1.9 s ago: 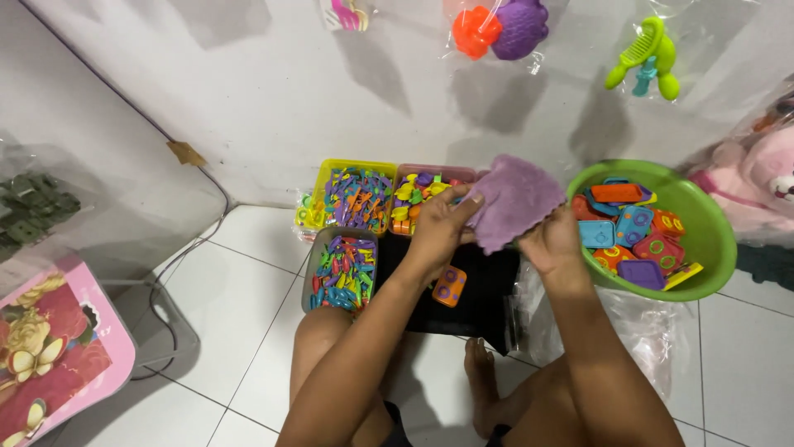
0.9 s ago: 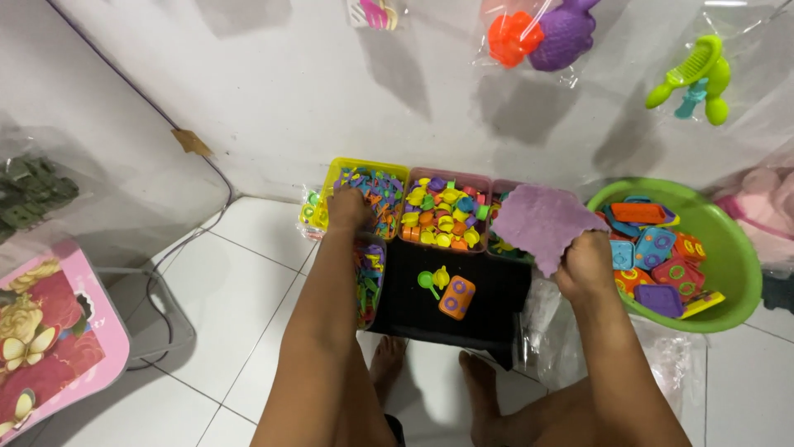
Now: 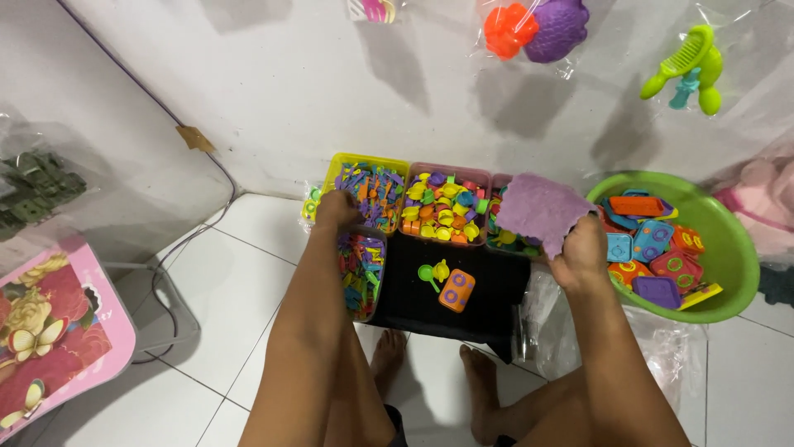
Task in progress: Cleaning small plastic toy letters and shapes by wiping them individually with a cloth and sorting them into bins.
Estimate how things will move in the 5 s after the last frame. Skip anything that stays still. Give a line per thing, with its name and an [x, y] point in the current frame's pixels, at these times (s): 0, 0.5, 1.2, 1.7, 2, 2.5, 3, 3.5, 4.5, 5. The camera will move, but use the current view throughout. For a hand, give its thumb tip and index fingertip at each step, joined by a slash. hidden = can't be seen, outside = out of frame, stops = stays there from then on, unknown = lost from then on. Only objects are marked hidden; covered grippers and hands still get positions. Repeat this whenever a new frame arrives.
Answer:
purple cleaning cloth: [541, 211] [542, 211] [540, 211] [532, 214] [520, 219] [519, 220] [534, 213] [519, 221] [527, 212] [525, 213]
purple toy utensil set: hidden [355, 188] [359, 194] [400, 183] [489, 224] [493, 221] [506, 219] [501, 200] [496, 199] [504, 196]
left hand: [359, 211]/[354, 205] [345, 194]/[347, 185] [352, 195]/[350, 187] [388, 180]/[389, 166] [471, 213]/[485, 193] [492, 218]/[493, 202] [488, 214]/[492, 198] [494, 206]/[489, 185] [485, 202]/[477, 187] [494, 205]/[490, 193]
right hand: [552, 219]/[544, 207] [544, 223]/[538, 210] [533, 228]/[528, 212] [524, 232]/[520, 215] [517, 233]/[513, 212] [509, 219]/[511, 207] [515, 214]/[520, 201] [513, 218]/[519, 201] [522, 219]/[531, 197] [521, 216]/[531, 195]

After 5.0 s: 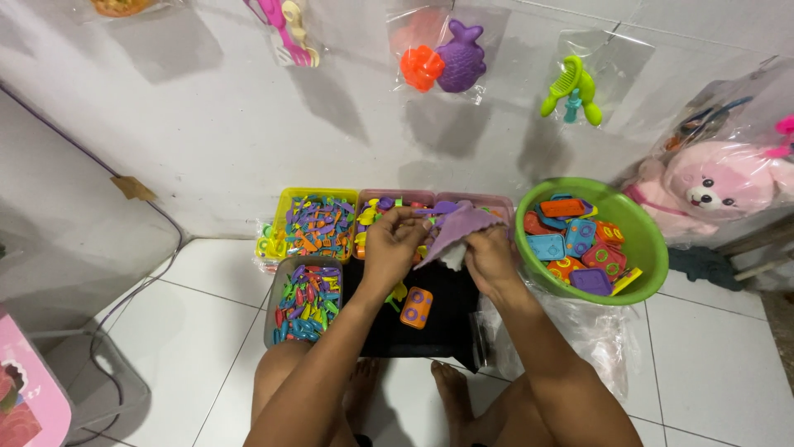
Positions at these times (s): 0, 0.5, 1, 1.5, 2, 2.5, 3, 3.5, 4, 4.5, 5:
purple cleaning cloth: [458, 230] [452, 237] [451, 230] [451, 230] [456, 231] [450, 224] [454, 224] [447, 249] [492, 226] [498, 217] [479, 219]
purple toy utensil set: [435, 217] [429, 216] [416, 206] [431, 206] [437, 208] [427, 204] [437, 205] [437, 258] [437, 294] [438, 292] [432, 234]
left hand: [428, 226]/[423, 216] [412, 213]/[411, 204] [402, 209]/[401, 200] [428, 225]/[423, 206] [433, 230]/[428, 210] [423, 225]/[410, 202] [436, 250]/[432, 206] [427, 230]/[430, 220] [427, 277]/[424, 277] [430, 297]/[427, 276] [423, 231]/[430, 220]
right hand: [455, 233]/[460, 213] [454, 242]/[447, 232] [455, 234]/[456, 229] [434, 235]/[445, 239] [440, 232]/[444, 222] [453, 218]/[456, 226] [438, 227]/[437, 235] [442, 227]/[448, 229] [532, 199]/[527, 198] [539, 207]/[531, 198] [490, 225]/[496, 229]

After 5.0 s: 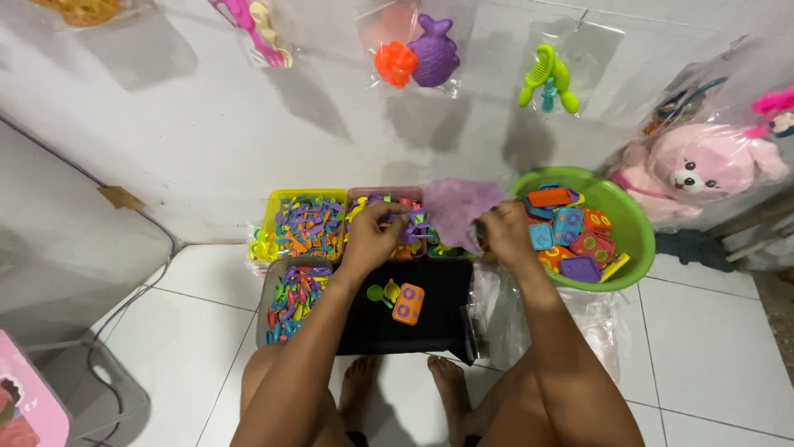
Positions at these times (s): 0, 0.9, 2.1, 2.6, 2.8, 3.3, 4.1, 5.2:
purple cleaning cloth: [460, 209] [432, 203] [432, 222] [421, 232] [427, 231] [424, 223] [447, 202] [447, 222]
purple toy utensil set: [416, 226] [403, 224] [403, 234] [398, 217] [400, 208] [396, 201] [395, 210] [408, 226]
left hand: [406, 224]/[413, 213] [405, 215]/[406, 206] [414, 213]/[411, 210] [403, 204]/[402, 200] [415, 214]/[410, 200] [409, 209]/[402, 196] [401, 211]/[399, 199] [401, 210]/[409, 213]
right hand: [472, 214]/[477, 218] [464, 199]/[452, 198] [430, 227]/[433, 210] [425, 224]/[422, 212] [427, 226]/[424, 209] [437, 225]/[427, 209] [452, 205]/[447, 196] [453, 223]/[442, 213]

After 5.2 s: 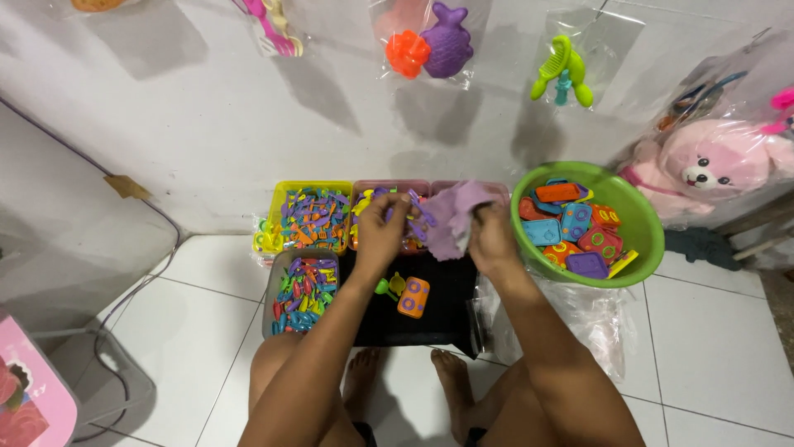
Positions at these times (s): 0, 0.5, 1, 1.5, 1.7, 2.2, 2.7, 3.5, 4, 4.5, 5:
purple cleaning cloth: [455, 215] [480, 210] [506, 204] [511, 205] [509, 204] [486, 210] [436, 208] [422, 210] [429, 214] [411, 220] [412, 221]
purple toy utensil set: [418, 217] [411, 284] [393, 273] stops
small pink-red toy piece: hidden hidden hidden hidden hidden hidden [392, 206] [403, 212] [410, 215] hidden hidden
left hand: [409, 202]/[417, 205] [414, 272]/[409, 276] [332, 257]/[325, 256] [299, 275]/[292, 274] [299, 283]/[296, 281] [317, 257]/[313, 264] [387, 215]/[387, 204] [415, 220]/[420, 195] [408, 216]/[405, 190] [382, 201]/[398, 197] [374, 193]/[404, 201]
right hand: [462, 216]/[450, 206] [480, 218]/[469, 212] [493, 220]/[481, 217] [495, 218]/[482, 219] [495, 217]/[482, 220] [486, 214]/[474, 219] [442, 216]/[433, 222] [430, 211]/[416, 205] [424, 217]/[414, 210] [396, 228]/[391, 220] [395, 231]/[395, 236]

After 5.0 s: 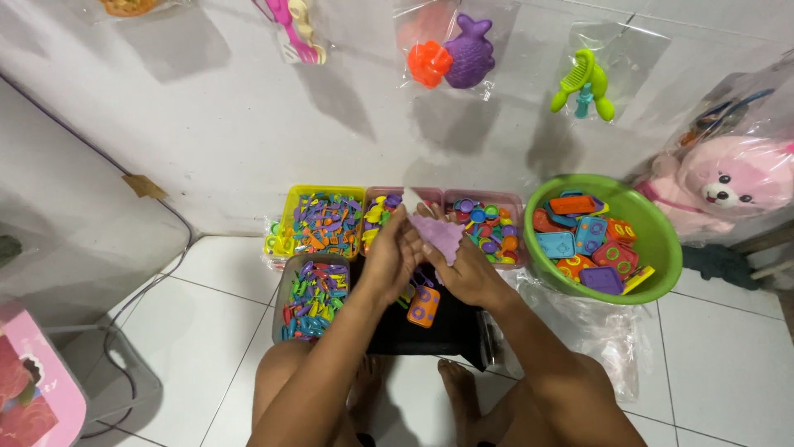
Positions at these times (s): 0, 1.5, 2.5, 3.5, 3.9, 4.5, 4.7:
purple cleaning cloth: [435, 232] [431, 235] [431, 232] [429, 231] [435, 221] [484, 209] [489, 209]
small pink-red toy piece: hidden hidden hidden hidden [420, 230] [439, 294] [443, 307]
left hand: [396, 202]/[425, 211] [398, 207]/[420, 213] [381, 199]/[418, 207] [375, 195]/[413, 211] [409, 226]/[419, 222] [422, 284]/[424, 273] [396, 278]/[395, 267]
right hand: [418, 242]/[417, 246] [414, 249]/[410, 231] [410, 243]/[403, 226] [406, 245]/[400, 229] [437, 216]/[429, 222] [530, 192]/[507, 182] [536, 195]/[514, 186]

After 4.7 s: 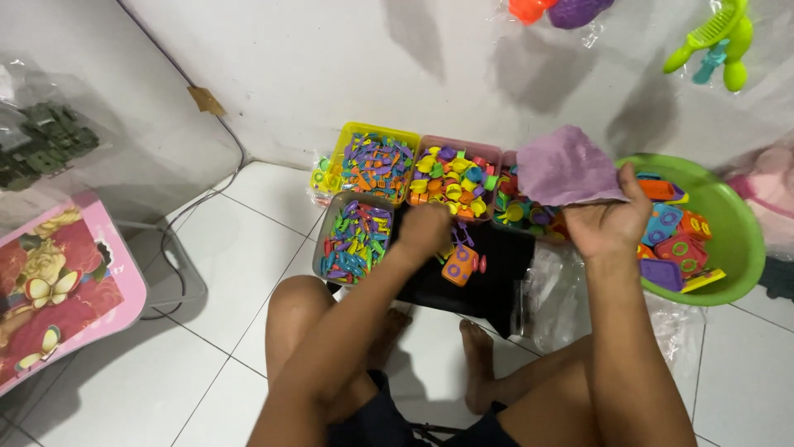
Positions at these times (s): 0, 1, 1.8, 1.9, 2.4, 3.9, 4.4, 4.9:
purple cleaning cloth: [567, 169] [570, 174] [531, 180] [528, 172] [501, 170] [493, 176] stops
small green toy piece: hidden hidden [431, 173] [455, 176] hidden hidden hidden hidden
left hand: [442, 228]/[443, 217] [366, 260]/[373, 240] [429, 176]/[432, 169] [451, 175]/[453, 168] [464, 139]/[495, 145] [456, 135]/[486, 137] stops
right hand: [629, 161]/[603, 147] [630, 168]/[611, 155] [571, 166]/[563, 157] [546, 168]/[541, 162] [478, 173]/[470, 176] [470, 192]/[467, 167] [478, 188]/[476, 165] [470, 192]/[471, 162]

